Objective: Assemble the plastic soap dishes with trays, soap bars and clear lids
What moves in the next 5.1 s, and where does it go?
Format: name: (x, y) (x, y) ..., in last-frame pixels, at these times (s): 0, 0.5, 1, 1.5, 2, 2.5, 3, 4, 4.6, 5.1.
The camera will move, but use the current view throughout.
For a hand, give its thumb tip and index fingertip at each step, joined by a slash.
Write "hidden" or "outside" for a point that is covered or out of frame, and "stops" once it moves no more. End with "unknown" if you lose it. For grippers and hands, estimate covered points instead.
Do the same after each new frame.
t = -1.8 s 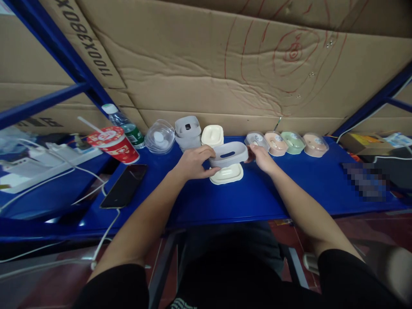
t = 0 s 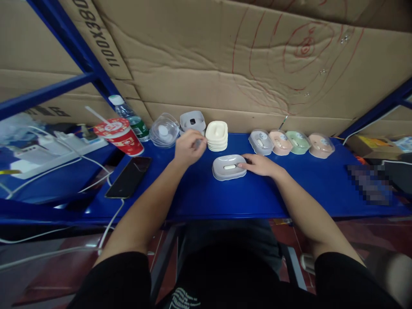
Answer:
gray slotted soap tray: (229, 167) (229, 167) (229, 167) (229, 167) (229, 167) (229, 167) (229, 167) (231, 167) (237, 159) (240, 147)
clear plastic lid: (164, 129) (165, 128) (165, 123) (194, 135) (231, 152) (235, 156) (232, 163) (231, 162) (237, 155) (240, 143)
left hand: (205, 140)/(203, 142) (161, 128)/(153, 121) (156, 129)/(149, 117) unknown
right hand: (237, 165)/(238, 162) (237, 166)/(239, 163) (236, 165)/(239, 163) (236, 166)/(239, 163) (244, 157)/(233, 150) (248, 147)/(239, 142) (239, 153)/(235, 149) (234, 162)/(234, 151) (239, 156)/(241, 144) (246, 157)/(238, 145)

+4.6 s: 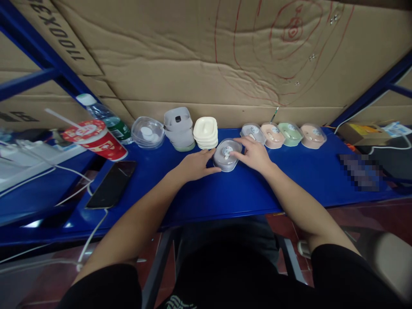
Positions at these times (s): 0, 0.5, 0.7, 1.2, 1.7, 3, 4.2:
gray slotted soap tray: (227, 157) (230, 143) (231, 142) (235, 138) (237, 137) (242, 136) (242, 136)
clear plastic lid: (227, 153) (230, 140) (231, 139) (236, 135) (237, 133) (242, 133) (242, 133)
cream soap dish base: (205, 128) (205, 128) (205, 128) (205, 128) (205, 128) (208, 135) (221, 156)
gray lidded soap dish: (254, 135) (254, 135) (254, 135) (255, 133) (256, 132) (263, 135) (263, 135)
pink lidded soap dish: (272, 136) (272, 136) (272, 136) (274, 136) (276, 136) (282, 135) (282, 135)
green lidded soap dish: (290, 134) (290, 134) (290, 134) (293, 134) (296, 134) (300, 135) (300, 135)
left hand: (221, 170)/(218, 150) (218, 171)/(216, 154) (218, 171)/(216, 154) (217, 171)/(216, 154) (216, 171)/(215, 155) (207, 148)/(207, 142) (212, 162)/(206, 156)
right hand: (231, 153)/(231, 141) (238, 154)/(229, 142) (234, 155)/(227, 143) (238, 153)/(234, 135) (241, 151)/(238, 134) (233, 149)/(232, 135) (227, 161)/(219, 148)

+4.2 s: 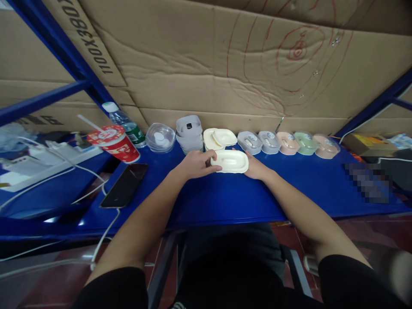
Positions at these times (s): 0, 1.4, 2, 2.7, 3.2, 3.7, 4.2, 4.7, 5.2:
cream soap dish base: (230, 161) (224, 177) (224, 177) (224, 177) (224, 177) (224, 177) (224, 177) (224, 177) hidden
gray slotted soap tray: (189, 126) hidden (223, 155) (224, 174) stops
clear plastic lid: (160, 136) (160, 136) (160, 136) (160, 136) (159, 134) (161, 133) (165, 110) (227, 153) (225, 171)
right hand: (234, 166)/(226, 154) (238, 161)/(233, 150) (235, 159)/(245, 166) (231, 168)/(246, 177) (232, 169)/(245, 175) (233, 169)/(244, 174) (234, 164)/(240, 166) (241, 153)/(243, 164) (232, 166)/(246, 181)

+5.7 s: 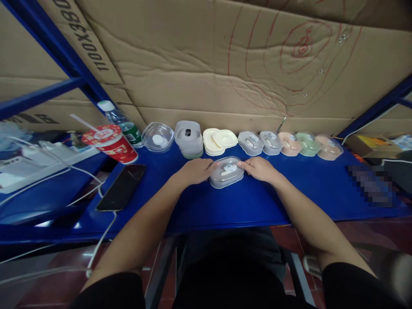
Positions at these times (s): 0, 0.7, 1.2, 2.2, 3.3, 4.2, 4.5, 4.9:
gray slotted soap tray: (227, 173) (242, 176) (281, 172) (311, 167) stops
clear plastic lid: (227, 170) (242, 173) (281, 169) (311, 164) stops
cream soap dish base: (225, 138) (225, 138) (225, 138) (225, 140) (225, 180) stops
gray slotted soap tray: (188, 132) (188, 132) (188, 132) (188, 132) (188, 132) (198, 121) (231, 156) (224, 177)
left hand: (221, 164)/(211, 174) (224, 167)/(221, 169) (224, 172)/(221, 166) (222, 156)/(220, 142) (206, 144)/(203, 140) (194, 135)/(184, 132) (216, 151)/(212, 156) (209, 174)/(208, 179)
right hand: (236, 162)/(249, 174) (235, 177)/(232, 166) (260, 161)/(268, 159) (290, 126)/(278, 141) (226, 191)/(226, 186) (231, 175)/(232, 164) (246, 154)/(246, 161) (231, 171)/(246, 182)

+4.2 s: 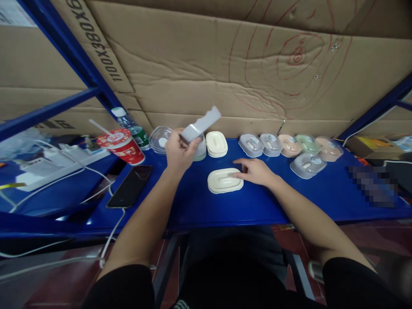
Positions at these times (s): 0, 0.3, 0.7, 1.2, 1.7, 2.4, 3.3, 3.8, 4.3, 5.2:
gray slotted soap tray: (201, 124) (232, 157) (225, 177) (229, 172) (230, 171) (230, 171) (230, 171) (230, 171) (231, 169) (288, 169)
clear plastic lid: (162, 139) (162, 139) (162, 139) (162, 139) (164, 137) (164, 139) (192, 123) (230, 167) (231, 165) (288, 166)
left hand: (197, 138)/(188, 135) (218, 152)/(214, 157) (211, 175)/(210, 179) (214, 155)/(211, 153) (171, 148)/(169, 143) (168, 150)/(170, 146) (184, 131)/(178, 123) (221, 158)/(220, 158) (223, 163)/(221, 156) (217, 155)/(216, 150)
right hand: (232, 175)/(233, 165) (246, 155)/(246, 162) (232, 172)/(247, 182) (234, 169)/(238, 164) (232, 179)/(229, 166) (233, 179)/(229, 167) (236, 170)/(243, 138) (237, 181)/(229, 159) (239, 180)/(231, 158) (237, 168)/(235, 161)

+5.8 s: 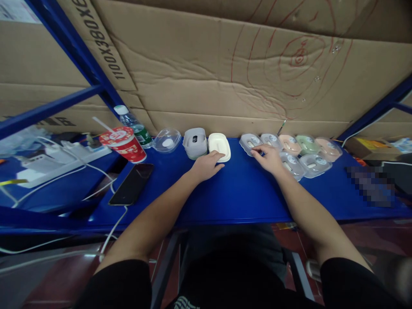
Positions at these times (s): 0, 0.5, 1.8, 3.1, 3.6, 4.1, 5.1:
cream soap dish base: (220, 148) (232, 172) (227, 178) (227, 178) (227, 178) (227, 178) hidden
gray slotted soap tray: (195, 140) (195, 140) (231, 156) (227, 174) (227, 174) (227, 174) (230, 173)
clear plastic lid: (167, 141) (167, 141) (167, 141) (166, 139) (173, 126) (227, 162) (230, 168)
left hand: (223, 165)/(225, 156) (227, 176)/(220, 180) (220, 149)/(212, 155) (170, 152)/(170, 150) (170, 135)/(166, 131) (215, 147)/(218, 153) (222, 161)/(215, 167)
right hand: (252, 151)/(251, 151) (243, 161)/(241, 156) (244, 159)/(244, 157) (236, 165)/(250, 171) (239, 162)/(244, 167) (242, 159)/(246, 170) (238, 160)/(249, 171)

